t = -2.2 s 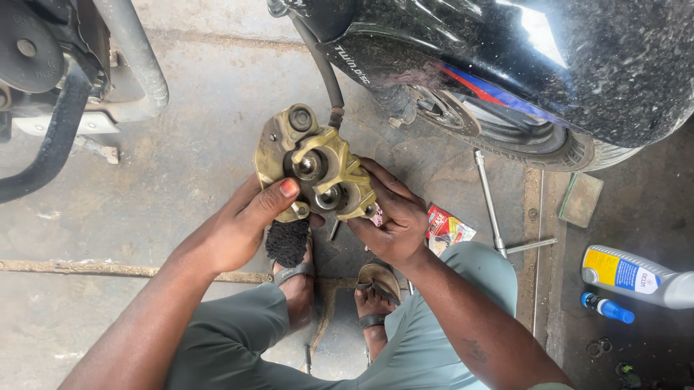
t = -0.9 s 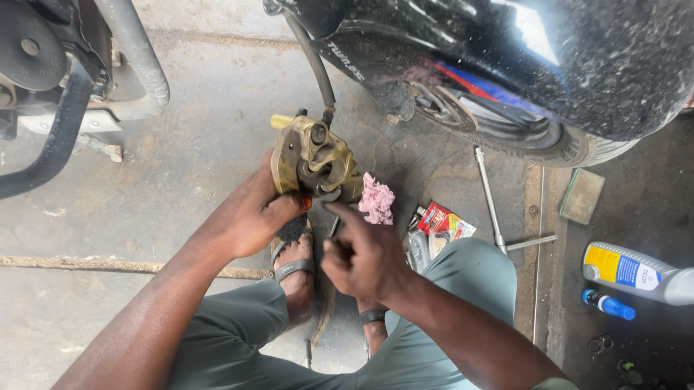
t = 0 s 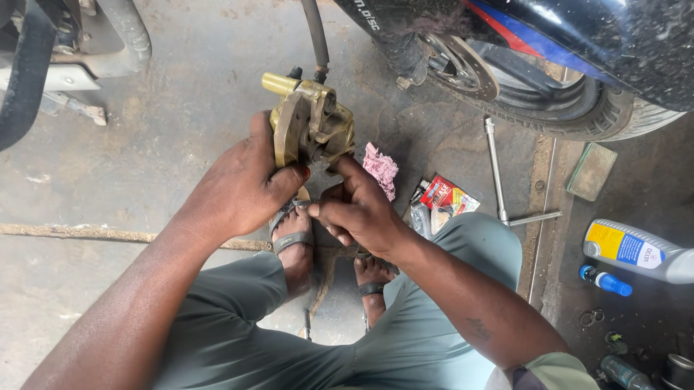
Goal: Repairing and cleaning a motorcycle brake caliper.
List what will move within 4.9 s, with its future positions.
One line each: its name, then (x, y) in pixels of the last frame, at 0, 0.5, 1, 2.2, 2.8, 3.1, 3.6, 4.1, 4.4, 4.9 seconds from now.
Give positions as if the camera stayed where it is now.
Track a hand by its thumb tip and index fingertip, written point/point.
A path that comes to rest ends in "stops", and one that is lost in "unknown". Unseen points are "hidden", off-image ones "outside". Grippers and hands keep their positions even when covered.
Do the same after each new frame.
gold brake caliper: (311, 127) (315, 121) (310, 111) (308, 114) (302, 108) (302, 111) (299, 111) (295, 111) (293, 118) (290, 122)
black cleaning rag: (292, 201) (291, 200) (337, 205) (318, 170) (311, 168) (308, 171) (316, 159) (314, 158) (307, 163) (310, 151)
left hand: (300, 171)/(270, 133) (304, 167)/(277, 132) (303, 163)/(290, 117) (296, 170)/(265, 123) (289, 166)/(262, 126) (284, 169)/(259, 123) (286, 165)/(260, 121) (284, 163)/(261, 124) (278, 168)/(257, 129) (278, 165)/(255, 119)
right hand: (314, 209)/(308, 167) (291, 239)/(298, 229) (333, 220)/(339, 200) (314, 204)/(324, 185) (296, 210)/(311, 188) (304, 209)/(311, 179) (304, 170)/(304, 178) (303, 193)/(315, 144) (310, 202)/(314, 148) (308, 174)/(304, 159)

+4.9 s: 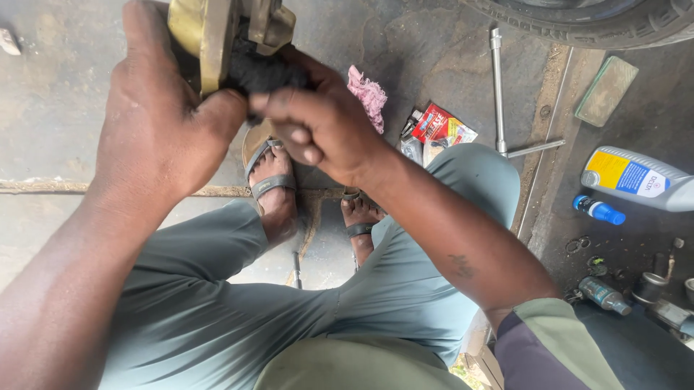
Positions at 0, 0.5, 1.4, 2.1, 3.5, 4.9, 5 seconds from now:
gold brake caliper: (228, 29) (230, 29) (234, 33) outside outside outside outside
black cleaning rag: (264, 74) (274, 60) (311, 71) (417, 131) outside (282, 97) (248, 96)
left hand: (221, 95)/(174, 23) (236, 97)/(180, 3) (240, 90)/(206, 29) outside outside outside outside
right hand: (262, 106)/(257, 87) (256, 127)/(270, 58) (320, 85)/(328, 94) (407, 154)/(485, 150) (302, 33)/(314, 21) (248, 109)/outside (200, 124)/outside

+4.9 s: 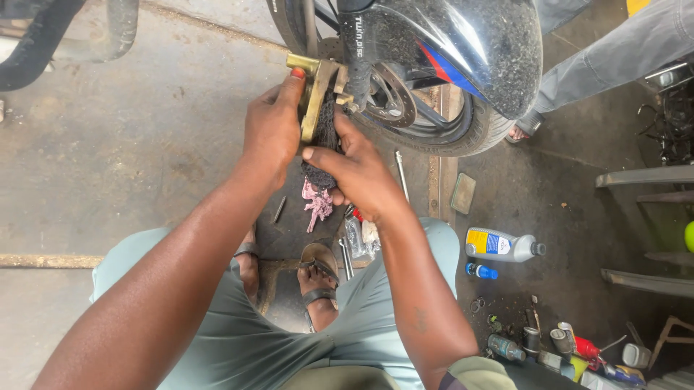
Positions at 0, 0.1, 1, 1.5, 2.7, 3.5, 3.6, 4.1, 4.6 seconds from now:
gold brake caliper: (321, 93) (317, 88) (317, 97) (306, 79) (309, 106) (299, 102) (303, 104) (299, 107) (310, 111)
black cleaning rag: (323, 146) (321, 137) (332, 147) (319, 107) (333, 90) (325, 116) (316, 125) (314, 126) (326, 129)
left hand: (295, 72)/(313, 90) (291, 71)/(314, 90) (293, 73)/(307, 87) (283, 69)/(305, 91) (292, 67)/(308, 85) (284, 70)/(302, 89) (287, 76)/(300, 90) (287, 74)/(300, 96) (294, 78)/(305, 101)
right hand: (313, 146)/(318, 108) (307, 141)/(317, 97) (325, 177)/(329, 147) (314, 130)/(314, 100) (350, 100)/(361, 73) (350, 128)/(360, 110) (310, 140)/(328, 135) (302, 147)/(318, 151) (327, 166)/(334, 139)

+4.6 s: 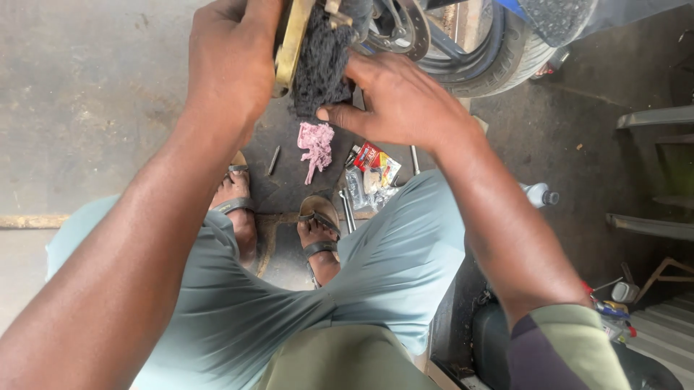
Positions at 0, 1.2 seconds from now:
gold brake caliper: (298, 38) (301, 57)
black cleaning rag: (321, 65) (353, 149)
right hand: (323, 115)/(331, 78) (359, 174)/(368, 158)

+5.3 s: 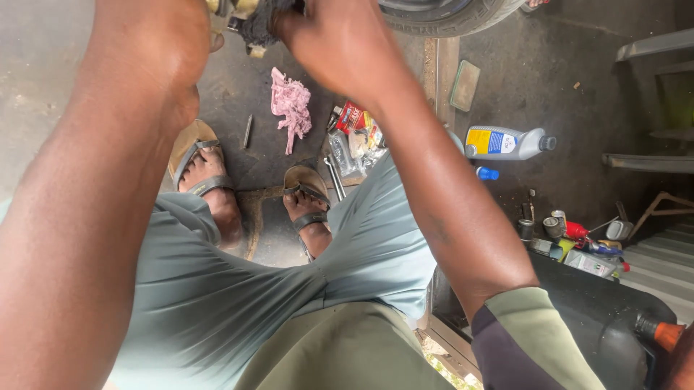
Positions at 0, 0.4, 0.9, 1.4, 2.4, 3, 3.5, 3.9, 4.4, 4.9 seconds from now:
gold brake caliper: (236, 11) (243, 13) outside outside outside outside outside outside outside outside
black cleaning rag: (264, 22) outside outside outside (377, 102) outside (306, 22) outside outside outside
right hand: (290, 34)/(302, 16) outside outside outside (390, 98)/(403, 72) (281, 35)/outside (291, 69)/(296, 8) outside (275, 25)/outside (303, 0)/outside

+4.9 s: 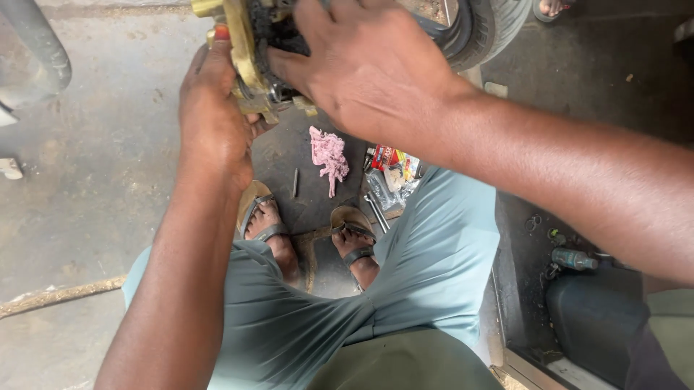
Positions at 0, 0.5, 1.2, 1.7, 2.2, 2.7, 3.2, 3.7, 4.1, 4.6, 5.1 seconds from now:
gold brake caliper: (255, 54) (261, 53) (267, 60) (258, 51) (264, 58) (282, 62) (259, 52) (277, 63) (268, 61) (269, 70) (272, 66)
black cleaning rag: (276, 41) (287, 78) (358, 5) (287, 66) (289, 61) outside (293, 62) (311, 88) (307, 84) (302, 103) outside
left hand: (217, 41)/(251, 34) (226, 43)/(255, 43) (222, 46)/(249, 42) (219, 40)/(251, 39) (234, 42)/(259, 43) (236, 36)/(255, 41) (229, 41)/(251, 42) (249, 52)/(265, 50) (244, 52)/(257, 47) (248, 61)/(250, 56) (227, 51)/(256, 55)
right hand: (318, 71)/(295, 58) (326, 105)/(279, 25) (337, 64)/(342, 44) (326, 103)/(273, 64) (333, 77)/(328, 79) (411, 25)/(385, 1) (326, 86)/(299, 77) (304, 128)/(295, 76) (282, 131)/(286, 66) (292, 143)/(289, 92) outside

